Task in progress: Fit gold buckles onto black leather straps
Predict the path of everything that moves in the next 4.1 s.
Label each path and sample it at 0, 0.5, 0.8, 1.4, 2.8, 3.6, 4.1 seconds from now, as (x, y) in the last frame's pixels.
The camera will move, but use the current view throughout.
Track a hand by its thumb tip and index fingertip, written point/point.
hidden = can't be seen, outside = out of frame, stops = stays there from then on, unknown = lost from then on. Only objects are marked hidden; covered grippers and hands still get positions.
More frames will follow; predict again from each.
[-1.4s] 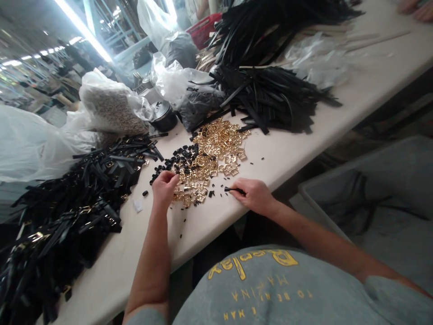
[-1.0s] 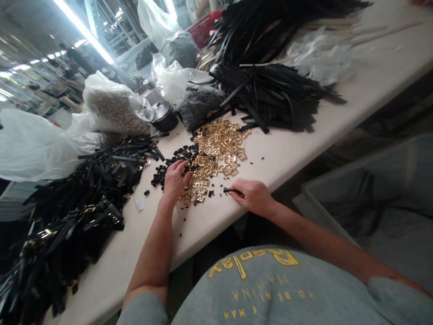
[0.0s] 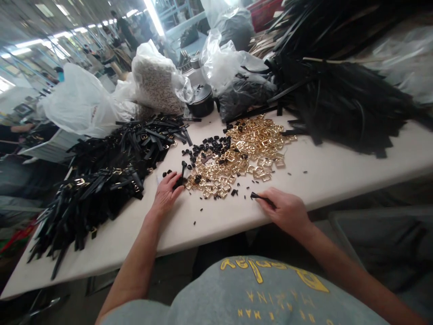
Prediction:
black leather strap: (265, 200) (263, 199) (264, 199) (265, 200) (266, 198) (255, 178) (276, 183)
left hand: (182, 186)/(181, 174) (162, 188)/(166, 183) (156, 185)/(158, 180) (180, 166)/(184, 163) (212, 179)/(211, 173) (212, 175)/(210, 173) (174, 171)/(174, 169)
right hand: (260, 198)/(260, 201) (259, 198)/(257, 199) (258, 198)/(258, 199) (259, 198)/(258, 199) (256, 196)/(254, 197) (246, 175)/(246, 177) (267, 179)/(266, 181)

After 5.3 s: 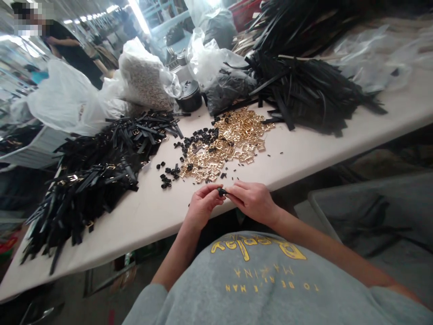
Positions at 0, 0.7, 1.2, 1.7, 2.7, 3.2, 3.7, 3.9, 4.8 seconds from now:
black leather strap: (230, 194) (229, 210) (233, 194) (244, 180) (244, 186) (242, 188) (236, 182) (232, 181) (221, 188)
gold buckle: hidden hidden hidden hidden (216, 173) (210, 170) (210, 172) (212, 174) (206, 184)
left hand: (220, 190)/(220, 187) (229, 214)/(226, 210) (208, 201)/(209, 200) (224, 199)/(224, 202) (216, 175)/(214, 175) (214, 168)/(211, 170) (213, 170)/(207, 172) (215, 173)/(210, 174) (202, 178)/(199, 182)
right hand: (228, 193)/(231, 197) (224, 211)/(219, 198) (236, 198)/(238, 203) (246, 183)/(246, 188) (246, 188)/(246, 193) (243, 189)/(240, 192) (234, 184)/(231, 186) (229, 184)/(225, 184) (220, 190)/(221, 194)

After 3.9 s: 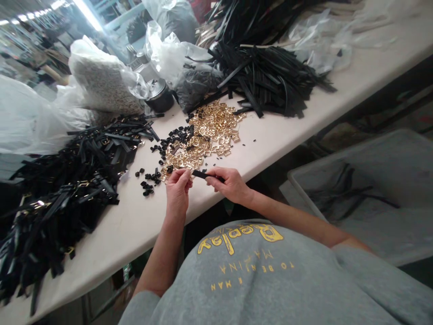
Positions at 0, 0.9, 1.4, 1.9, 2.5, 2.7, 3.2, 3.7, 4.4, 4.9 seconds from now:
black leather strap: (210, 176) (200, 185) (201, 185) (199, 183) (197, 183) (198, 184) (206, 185) (205, 182) (202, 162) (199, 152)
gold buckle: (190, 172) (184, 184) (194, 185) (199, 185) (201, 182) (202, 182) (204, 188) (205, 182) (198, 171) (200, 162)
left hand: (192, 171)/(188, 173) (178, 179)/(178, 184) (192, 185)/(188, 187) (198, 185)/(195, 188) (199, 184)/(194, 182) (199, 185)/(196, 182) (204, 188)/(204, 177) (206, 185)/(203, 181) (199, 174)/(195, 174) (202, 169)/(202, 172)
right hand: (207, 180)/(204, 181) (200, 187)/(202, 191) (201, 190)/(204, 193) (203, 189)/(205, 194) (203, 187)/(204, 191) (203, 185)/(208, 189) (205, 186)/(212, 189) (202, 177)/(216, 177) (203, 165)/(206, 165) (198, 168)/(197, 169)

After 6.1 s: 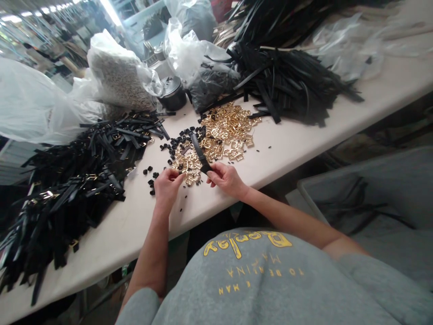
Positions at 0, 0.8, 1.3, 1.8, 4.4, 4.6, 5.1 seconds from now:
small black keeper loop: (181, 172) (207, 173) (215, 176) hidden hidden hidden hidden
left hand: (184, 174)/(178, 177) (206, 173)/(200, 173) (216, 180)/(212, 175) unknown
right hand: (207, 174)/(208, 175) (213, 175)/(214, 178) (217, 180)/(218, 183) (217, 177)/(217, 177) (258, 125)/(257, 126) (276, 113)/(281, 110) (261, 140)/(262, 143)

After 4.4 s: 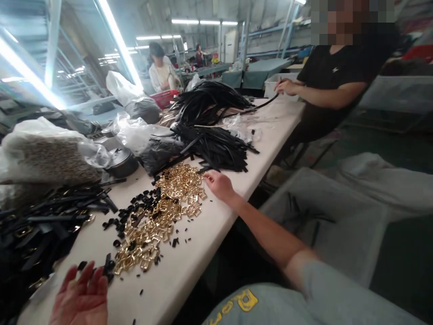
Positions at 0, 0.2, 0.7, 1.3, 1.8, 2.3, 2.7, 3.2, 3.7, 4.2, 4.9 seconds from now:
black leather strap: hidden hidden (191, 195) (189, 253) (207, 236) (214, 252) (208, 268) (208, 265) (206, 269) (203, 269) (189, 265)
right hand: (203, 181)/(203, 180) (215, 168)/(217, 165) (207, 195)/(209, 196) (200, 256)/(197, 249) (203, 229)/(201, 227) (212, 260)/(204, 238) (204, 280)/(201, 269) (205, 277)/(202, 269) (205, 270)/(207, 273) (204, 270)/(207, 271) (187, 269)/(187, 273)

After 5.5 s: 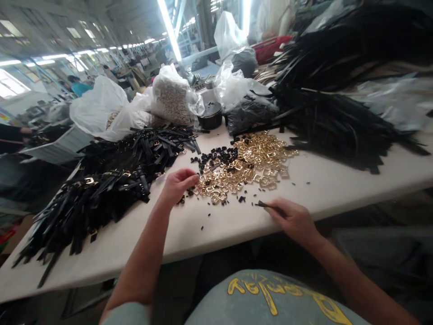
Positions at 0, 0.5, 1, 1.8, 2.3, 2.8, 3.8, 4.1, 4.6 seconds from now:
black leather strap: (273, 208) (274, 209) (274, 209) (264, 212) (256, 215) (262, 218) (261, 228) (252, 225) (246, 223)
small black keeper loop: hidden hidden (206, 162) (232, 205) (239, 209) (245, 215) (251, 228) hidden hidden
left hand: (198, 182)/(195, 184) (204, 168)/(201, 170) (206, 166)/(204, 162) (235, 205)/(230, 199) (239, 206)/(233, 202) (248, 215)/(239, 210) (254, 231)/(247, 226) (253, 230)/(247, 225) (226, 214)/(224, 211)
right hand: (268, 207)/(265, 209) (268, 208)/(265, 210) (267, 209)/(265, 210) (257, 210)/(255, 210) (251, 214)/(250, 215) (253, 217)/(254, 219) (255, 227)/(248, 207) (246, 228)/(240, 219) (250, 227)/(253, 235)

